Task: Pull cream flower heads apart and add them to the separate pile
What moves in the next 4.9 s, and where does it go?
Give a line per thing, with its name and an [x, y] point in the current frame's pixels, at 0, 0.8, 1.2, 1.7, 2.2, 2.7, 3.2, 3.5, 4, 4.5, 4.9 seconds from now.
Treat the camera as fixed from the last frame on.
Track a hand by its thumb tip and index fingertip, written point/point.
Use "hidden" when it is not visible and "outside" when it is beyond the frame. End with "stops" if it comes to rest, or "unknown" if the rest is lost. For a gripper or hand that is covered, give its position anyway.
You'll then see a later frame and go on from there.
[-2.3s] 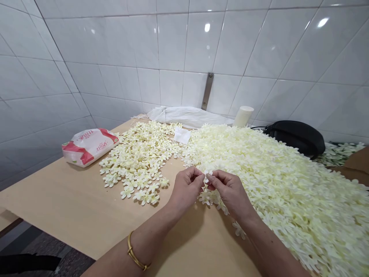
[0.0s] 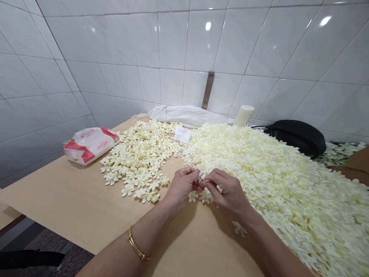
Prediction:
cream flower head: [201, 178] [186, 163] [205, 175] [207, 175] [207, 176] [202, 176] [206, 175] [211, 176] [211, 175] [206, 176] [213, 176]
left hand: [206, 169]/[200, 177] [188, 158]/[190, 163] [207, 174]/[204, 180] [207, 174]/[206, 178] [209, 170]/[206, 175] [206, 169]/[200, 174] [209, 172]/[205, 175] [210, 176]/[205, 176] [211, 174]/[208, 177] [209, 178]/[205, 180] [212, 174]/[207, 178]
right hand: [206, 180]/[204, 186] [195, 193]/[194, 199] [210, 174]/[208, 180] [211, 175]/[210, 182] [209, 176]/[214, 186] [215, 167]/[218, 178] [205, 174]/[203, 178] [210, 170]/[214, 178] [213, 167]/[217, 184] [205, 176]/[208, 179] [215, 164]/[216, 179]

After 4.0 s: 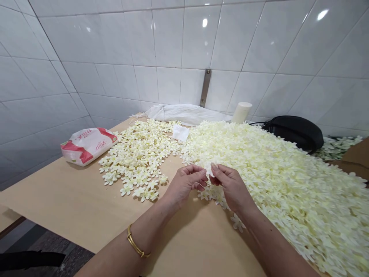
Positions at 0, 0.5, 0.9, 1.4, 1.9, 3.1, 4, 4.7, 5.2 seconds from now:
cream flower head: [209, 172] [203, 174] [210, 173] [211, 181] [205, 175] [207, 174] [198, 170] hidden hidden
cream flower head: hidden hidden hidden hidden hidden hidden hidden [160, 181] [185, 172]
left hand: [209, 171]/[206, 174] [207, 175]/[202, 177] [209, 171]/[205, 176] [214, 181]/[209, 182] [205, 171]/[200, 175] [209, 176]/[201, 179] [199, 168]/[197, 168] [158, 183]/[161, 184] [187, 170]/[182, 172]
right hand: [210, 164]/[214, 181] [202, 173]/[206, 176] [212, 162]/[214, 176] [210, 163]/[221, 184] [207, 167]/[214, 180] [205, 170]/[209, 175] [216, 163]/[215, 161] [190, 191]/[185, 195] [203, 174]/[197, 173]

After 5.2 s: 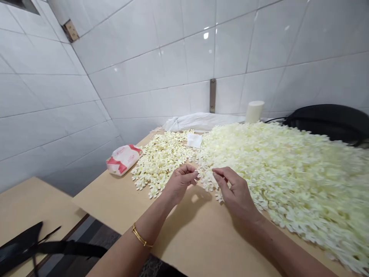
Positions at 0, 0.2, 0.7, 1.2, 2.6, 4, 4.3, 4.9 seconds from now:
cream flower head: [199, 174] [216, 170] [217, 170] [213, 173] [218, 174] [214, 175] [212, 171] [214, 176]
left hand: [200, 173]/[196, 174] [217, 168]/[211, 169] [216, 175]/[215, 171] [216, 172]/[210, 171] [214, 167]/[212, 177] [213, 171]/[208, 174] [213, 169]/[209, 174] [214, 170]/[213, 172]
right hand: [215, 175]/[210, 174] [220, 171]/[216, 169] [217, 173]/[214, 172] [215, 170]/[210, 177] [223, 165]/[227, 179] [214, 169]/[221, 182] [214, 177]/[209, 168] [213, 178]/[210, 178]

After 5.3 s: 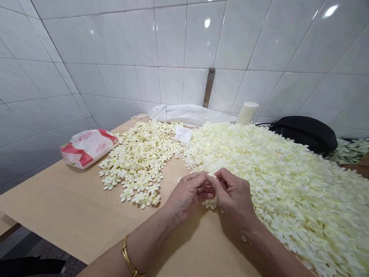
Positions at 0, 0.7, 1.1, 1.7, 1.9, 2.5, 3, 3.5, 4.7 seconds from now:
cream flower head: [211, 176] [206, 179] [208, 189] [201, 185] [211, 180] [205, 174] [204, 177] [203, 179] [208, 180]
left hand: [208, 171]/[213, 178] [208, 173]/[207, 180] [204, 164]/[212, 177] [199, 164]/[204, 180] [203, 167]/[209, 180] [207, 176]/[200, 176] [205, 174]/[199, 176] [200, 172]/[199, 178] [204, 177]/[204, 179]
right hand: [211, 178]/[214, 188] [205, 184]/[199, 172] unknown

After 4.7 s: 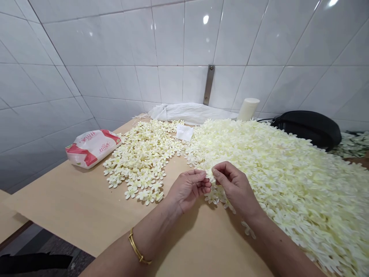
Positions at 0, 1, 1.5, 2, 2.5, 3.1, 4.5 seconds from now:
cream flower head: [210, 176] [210, 175] [202, 182] [209, 177] [208, 175] hidden hidden
cream flower head: hidden hidden hidden hidden outside outside [212, 177]
left hand: [206, 174]/[206, 176] [212, 177]/[206, 176] [202, 182]/[197, 181] [209, 178]/[207, 175] [204, 170]/[204, 172] [197, 165]/[197, 168] [214, 169]/[207, 177]
right hand: [215, 170]/[213, 173] [214, 175]/[207, 182] [215, 168]/[215, 173] [211, 172]/[211, 178] [210, 172]/[212, 178] [184, 273]/outside [212, 175]/[212, 184]

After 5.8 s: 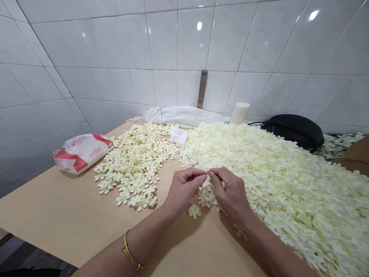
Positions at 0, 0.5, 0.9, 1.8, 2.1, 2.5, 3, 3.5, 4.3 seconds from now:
left hand: [208, 176]/[208, 179] [205, 174]/[202, 179] [204, 174]/[200, 179] [205, 176]/[201, 180] [204, 175]/[199, 176] [207, 177]/[199, 179] [207, 182]/[202, 181] [204, 179]/[198, 176] [210, 174]/[207, 178]
right hand: [211, 173]/[206, 177] [209, 179]/[202, 182] [209, 181]/[202, 181] [207, 178]/[198, 180] [207, 175]/[203, 180] [205, 176]/[203, 175] [204, 178]/[204, 180] [203, 178]/[204, 181] [210, 177]/[218, 186]

